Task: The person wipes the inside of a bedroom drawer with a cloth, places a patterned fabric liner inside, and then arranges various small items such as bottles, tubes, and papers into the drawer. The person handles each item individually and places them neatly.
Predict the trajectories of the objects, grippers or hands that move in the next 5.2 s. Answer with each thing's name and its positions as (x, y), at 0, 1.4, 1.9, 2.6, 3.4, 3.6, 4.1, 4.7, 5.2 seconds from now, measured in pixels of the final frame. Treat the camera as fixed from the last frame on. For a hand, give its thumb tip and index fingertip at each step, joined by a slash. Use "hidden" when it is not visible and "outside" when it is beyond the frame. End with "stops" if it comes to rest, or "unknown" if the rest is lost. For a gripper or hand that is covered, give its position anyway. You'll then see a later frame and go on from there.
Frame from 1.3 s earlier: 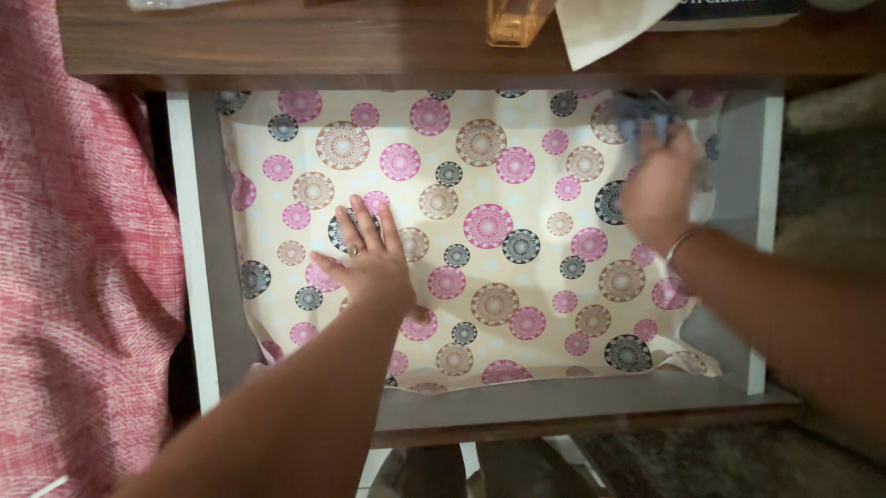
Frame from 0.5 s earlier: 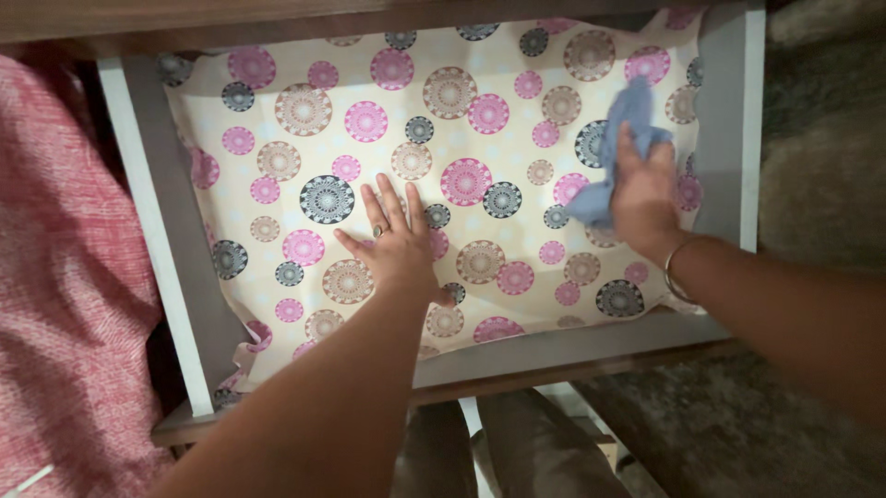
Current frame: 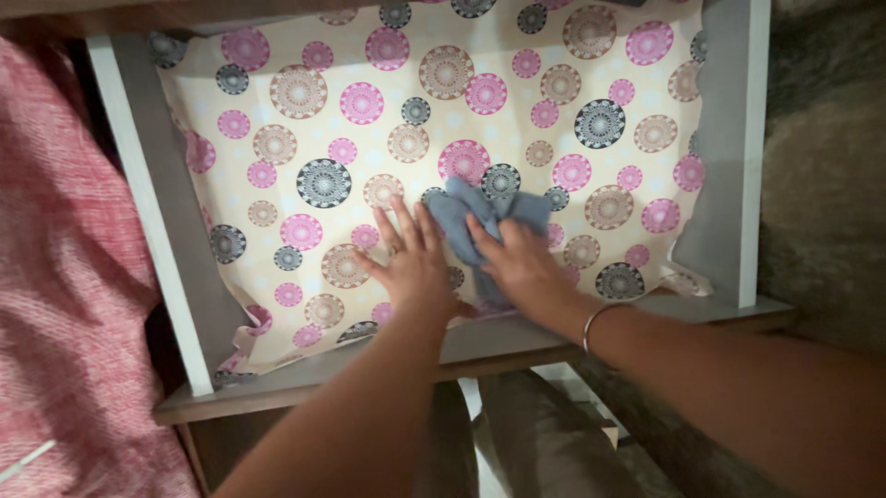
blue cleaning cloth: (485, 224) (494, 243) (587, 264) (242, 268) (313, 305) (386, 290) (221, 293) (201, 175) (230, 280)
left hand: (475, 315)/(413, 201) (372, 295)/(370, 273) (340, 355)/(333, 352) (294, 376)/(284, 363) (302, 356)/(299, 344) (300, 353)/(299, 357) (304, 338)/(277, 317) (313, 328)/(278, 331) (295, 320)/(281, 304)
right hand: (491, 267)/(470, 221) (501, 254)/(512, 235) (568, 266)/(564, 254) (254, 269)/(221, 257) (313, 331)/(316, 315) (386, 319)/(395, 306) (255, 323)/(204, 339) (221, 173)/(192, 180) (292, 310)/(252, 306)

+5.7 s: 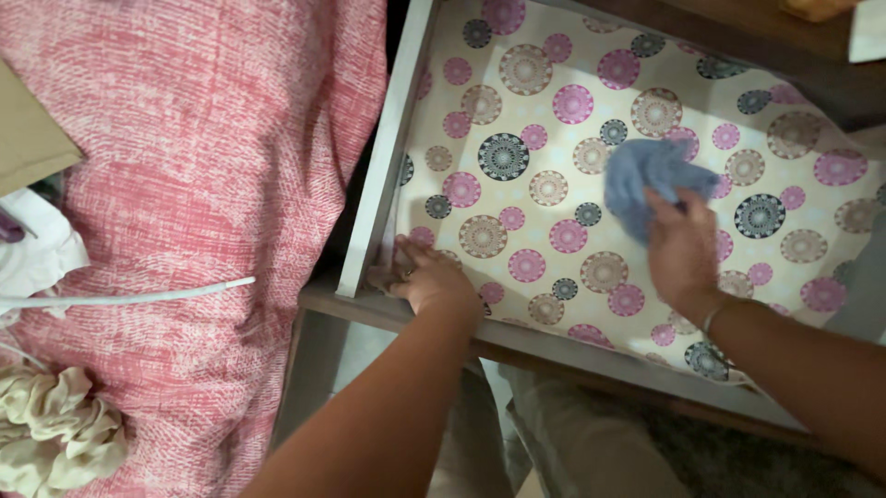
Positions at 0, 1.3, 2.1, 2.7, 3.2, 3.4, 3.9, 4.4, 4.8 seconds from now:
blue cleaning cloth: (653, 180) (471, 67) (741, 138) (595, 45) (748, 112) (820, 151) (777, 271) (576, 133) (568, 109)
left hand: (457, 287)/(435, 250) (464, 223)/(443, 170) (461, 248)/(448, 148) (547, 229)/(516, 105) (547, 226)/(520, 106) (549, 226)/(525, 104) (550, 227)/(522, 108) (517, 213)/(472, 154) (507, 240)/(450, 195)
right hand: (654, 224)/(649, 192) (432, 151)/(418, 103) (681, 147)/(703, 125) (538, 101)/(534, 49) (706, 140)/(715, 117) (773, 162)/(789, 141) (727, 290)/(744, 259) (569, 181)/(549, 145) (526, 189)/(528, 132)

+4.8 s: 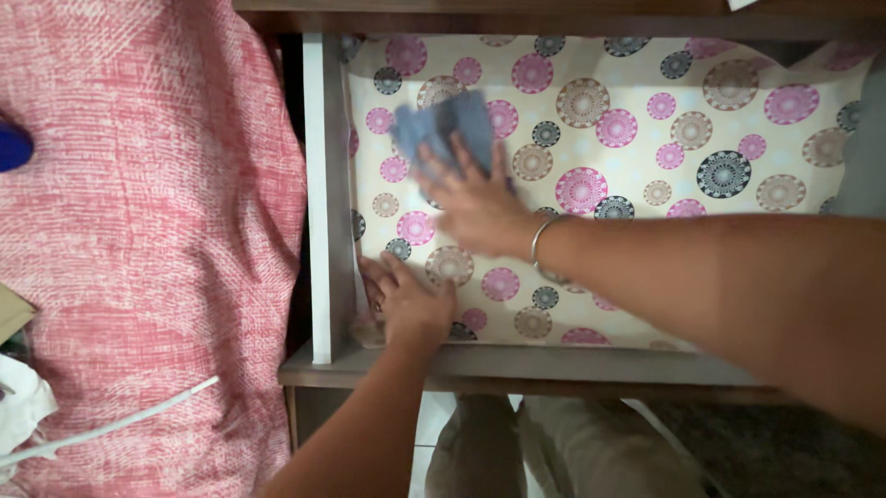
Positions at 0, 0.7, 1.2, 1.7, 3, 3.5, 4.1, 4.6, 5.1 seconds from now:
blue cleaning cloth: (446, 134) (704, 187) (423, 260) (730, 277) (544, 307) (736, 314) (592, 193) (507, 179) (742, 133)
left hand: (446, 279)/(378, 255) (407, 261)/(379, 257) (393, 255)/(376, 259) (370, 264)/(367, 275) (400, 241)/(371, 297) (457, 249)/(369, 295) (574, 284)/(463, 251) (593, 318)/(485, 253) (582, 312)/(483, 249)
right hand: (438, 228)/(417, 172) (645, 215)/(659, 188) (432, 293)/(427, 279) (710, 290)/(717, 268) (559, 328)/(548, 320) (746, 332)/(729, 320) (597, 240)/(577, 217) (530, 251)/(505, 203) (709, 195)/(729, 143)

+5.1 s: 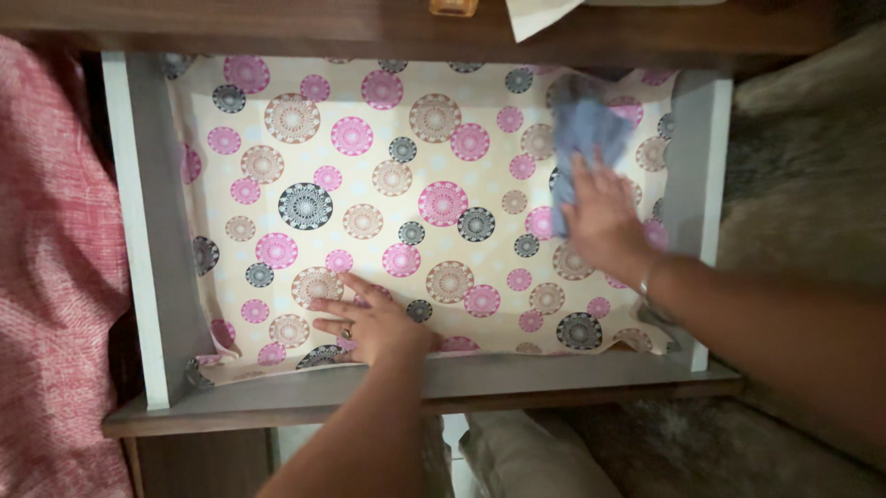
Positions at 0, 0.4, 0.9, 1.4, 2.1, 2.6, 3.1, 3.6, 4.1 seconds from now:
blue cleaning cloth: (588, 145) (611, 338) (663, 342) hidden hidden hidden hidden hidden hidden
amber perfume bottle with black cap: (453, 7) (453, 7) outside outside hidden hidden hidden hidden hidden
left hand: (445, 334)/(337, 273) (401, 301)/(351, 303) unknown
right hand: (564, 208)/(579, 155) (609, 306)/(623, 306) (639, 287)/(666, 226) unknown

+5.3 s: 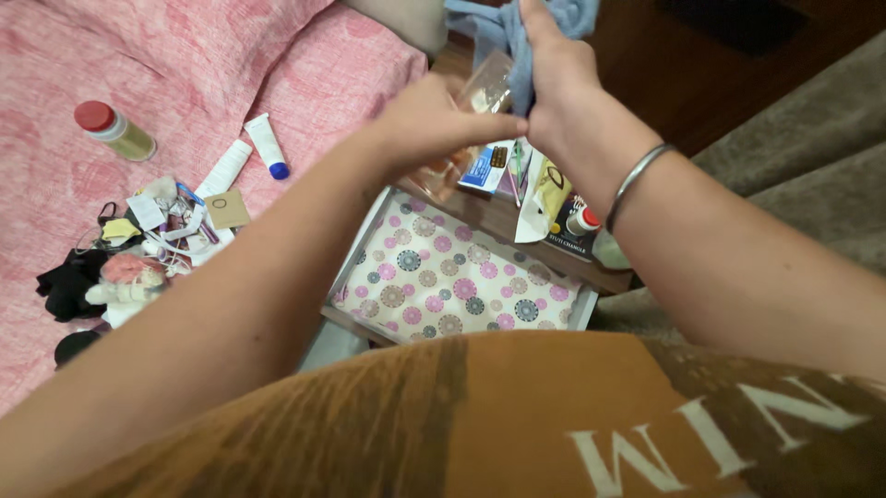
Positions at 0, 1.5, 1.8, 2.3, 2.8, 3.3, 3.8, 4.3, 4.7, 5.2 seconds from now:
blue cleaning cloth: (523, 35) (491, 104) (525, 97) (543, 74) (446, 174) (514, 167) (515, 253) (520, 243) (519, 250) (525, 254)
amber perfume bottle with black cap: (468, 125) (457, 118) (474, 154) (495, 162) (449, 122) (458, 177) (447, 160) (453, 164) (388, 151) (388, 151)
wide white tube with light blue cap: (500, 164) (500, 164) (500, 164) (500, 164) (500, 164) (500, 164) (500, 164) (500, 164) (516, 157) (516, 175)
left hand: (513, 132)/(470, 143) (430, 50)/(430, 47) (467, 52)/(523, 93) (494, 60)/(534, 93) (448, 82)/(485, 120) (492, 160)/(488, 156) (452, 150)/(438, 127) (458, 172)/(447, 130) (516, 179)/(507, 148) (519, 189)/(497, 170)
right hand: outside/(506, 27) (476, 130)/(482, 109) (514, 100)/(504, 98) (536, 56)/(495, 82) (436, 184)/(446, 170) (524, 142)/(504, 153) (532, 231)/(522, 240) (535, 224)/(539, 226) (533, 231)/(547, 230) (540, 237)/(531, 246)

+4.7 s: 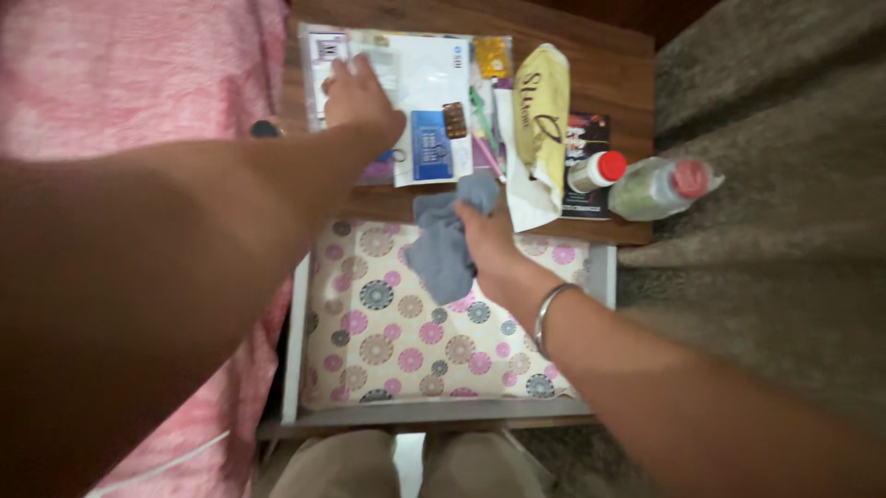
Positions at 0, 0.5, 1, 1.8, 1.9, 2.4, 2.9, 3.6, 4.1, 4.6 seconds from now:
blue cleaning cloth: (447, 241) (459, 242) (403, 279) hidden hidden hidden outside (318, 266) (416, 218) (466, 50)
wide white tube with light blue cap: (379, 75) (393, 113) (407, 156) (285, 168) (280, 158) (218, 202) (66, 228) outside stops
white envelope with blue label: (433, 111) (433, 111) (433, 111) (433, 111) (433, 111) (433, 111) (433, 111) (433, 111) (433, 111) (390, 56)
brown pill blister pack: (454, 120) (454, 120) (454, 120) (454, 120) (454, 120) (454, 120) (454, 120) (454, 120) (454, 120) (385, 51)
left hand: (394, 118)/(357, 67) (407, 127)/(360, 106) (362, 180)/(397, 222) unknown
right hand: (458, 205)/(477, 189) (471, 209)/(463, 221) (408, 209)/(384, 238) unknown

